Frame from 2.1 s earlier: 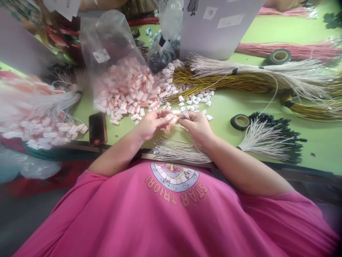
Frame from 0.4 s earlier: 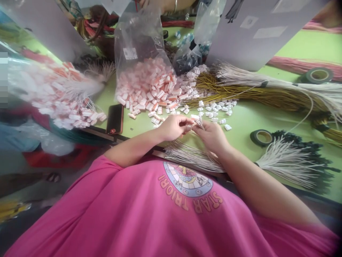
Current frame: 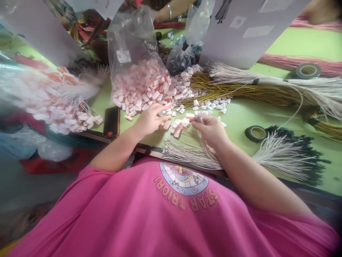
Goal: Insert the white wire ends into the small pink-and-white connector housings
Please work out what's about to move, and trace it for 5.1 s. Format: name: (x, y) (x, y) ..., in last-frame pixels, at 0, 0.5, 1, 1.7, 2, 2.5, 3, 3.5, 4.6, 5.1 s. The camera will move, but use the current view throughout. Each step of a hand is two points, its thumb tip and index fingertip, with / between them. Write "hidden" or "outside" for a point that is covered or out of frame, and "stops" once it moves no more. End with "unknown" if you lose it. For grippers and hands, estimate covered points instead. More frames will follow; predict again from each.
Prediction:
pink-and-white connector housing: hidden (150, 109) (180, 126) (184, 123) (186, 123) hidden hidden hidden hidden hidden
pink-and-white connector housing: hidden hidden hidden hidden hidden hidden hidden (172, 111) (186, 123) (186, 125)
left hand: (165, 120)/(168, 112) (146, 115)/(149, 113) (181, 128)/(180, 123) (184, 126)/(186, 120) (184, 129)/(187, 122) (179, 130)/(180, 121) (177, 119)/(179, 114) (172, 116)/(176, 112) (186, 128)/(189, 122) (186, 129)/(189, 125)
right hand: (192, 123)/(191, 124) (195, 126)/(196, 129) (191, 125)/(194, 130) (191, 126)/(192, 131) (189, 126)/(186, 130) (193, 121)/(192, 125) (195, 123)/(196, 124) (193, 125)/(198, 128) (190, 124)/(192, 131) (189, 125)/(189, 130)

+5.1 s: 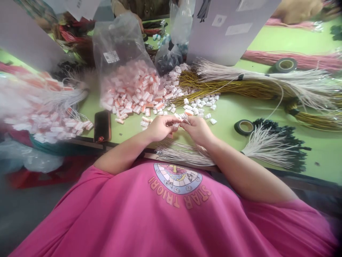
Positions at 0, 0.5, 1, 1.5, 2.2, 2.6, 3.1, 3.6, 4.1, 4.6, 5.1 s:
pink-and-white connector housing: hidden (152, 122) (176, 124) (178, 122) (179, 120) (179, 121) (178, 123) hidden hidden hidden hidden
pink-and-white connector housing: hidden hidden hidden hidden hidden hidden hidden (148, 126) (173, 123) (178, 123) (180, 124)
left hand: (178, 128)/(181, 123) (149, 120)/(151, 117) (177, 125)/(179, 121) (178, 124)/(180, 119) (178, 126)/(180, 120) (179, 126)/(181, 121) (179, 128)/(182, 124) (148, 122)/(145, 123) (174, 127)/(171, 118) (179, 124)/(178, 120) (179, 129)/(180, 124)

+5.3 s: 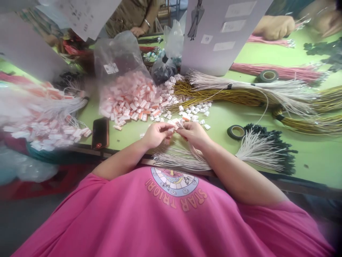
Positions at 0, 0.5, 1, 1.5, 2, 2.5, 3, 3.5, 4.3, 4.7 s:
pink-and-white connector housing: hidden hidden (149, 130) (171, 127) (172, 128) (174, 130) hidden hidden hidden hidden
pink-and-white connector housing: hidden hidden hidden hidden hidden hidden hidden (148, 119) (170, 127) (174, 127)
left hand: (173, 132)/(175, 128) (171, 133)/(174, 128) (148, 132)/(148, 132) (172, 132)/(169, 125) (172, 131)/(172, 126) (176, 136)/(174, 131) (150, 118)/(151, 115) (144, 123)/(147, 123) (174, 131)/(171, 124) (175, 131)/(175, 126)
right hand: (177, 131)/(179, 136) (175, 131)/(177, 135) (177, 128)/(177, 130) (177, 129)/(176, 130) (178, 130)/(182, 134) (176, 132)/(178, 137) (178, 127)/(177, 129) (179, 132)/(180, 132) stops

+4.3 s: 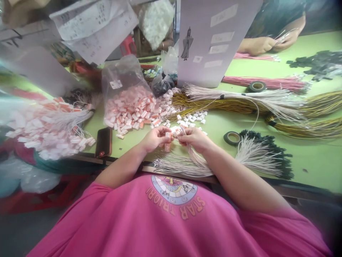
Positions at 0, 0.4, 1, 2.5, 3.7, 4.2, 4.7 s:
pink-and-white connector housing: hidden hidden hidden (147, 125) (172, 138) stops
left hand: (173, 138)/(170, 133) (174, 138)/(174, 134) (174, 139)/(174, 135) (145, 131)/(147, 131) (173, 139)/(173, 136) (174, 140)/(173, 137) (176, 142)/(175, 138)

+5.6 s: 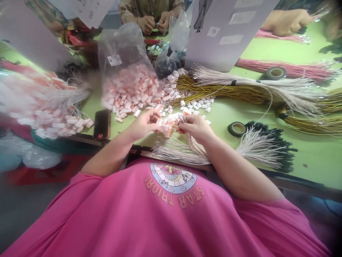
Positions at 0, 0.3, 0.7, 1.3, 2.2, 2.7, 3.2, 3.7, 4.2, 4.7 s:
pink-and-white connector housing: (160, 121) (171, 123) (172, 123) (176, 125) (179, 124) hidden hidden hidden hidden hidden
pink-and-white connector housing: hidden hidden hidden hidden hidden hidden (155, 113) (170, 123) (172, 124) (175, 125)
left hand: (161, 127)/(161, 121) (174, 127)/(173, 121) (175, 126)/(174, 121) (176, 129)/(177, 124) (176, 129)/(180, 124) (157, 112)/(160, 109) (156, 118)/(155, 115) (173, 127)/(172, 120) (173, 126)/(173, 122) (175, 131)/(176, 125)
right hand: (180, 127)/(180, 129) (180, 127)/(181, 131) (179, 127)/(182, 131) (177, 127)/(178, 133) (178, 128)/(182, 131) (180, 123)/(178, 124) (181, 127)/(181, 128) (178, 126)/(177, 129) (178, 123)/(187, 130) (178, 126)/(181, 131)

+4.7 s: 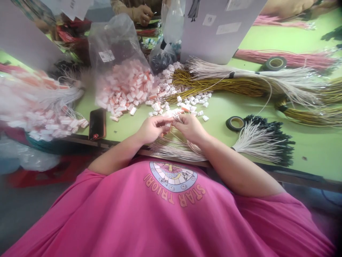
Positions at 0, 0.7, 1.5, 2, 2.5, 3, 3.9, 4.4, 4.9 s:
pink-and-white connector housing: hidden (156, 107) (167, 120) (166, 123) (171, 124) (172, 123) hidden hidden hidden
pink-and-white connector housing: hidden hidden hidden hidden hidden hidden hidden (141, 113) (171, 121)
left hand: (171, 128)/(173, 122) (155, 111)/(158, 106) (167, 125)/(167, 120) (170, 126)/(168, 121) (170, 130)/(170, 123) (171, 131)/(173, 124) (152, 118)/(153, 111) (143, 116)/(143, 112) (168, 122)/(171, 117)

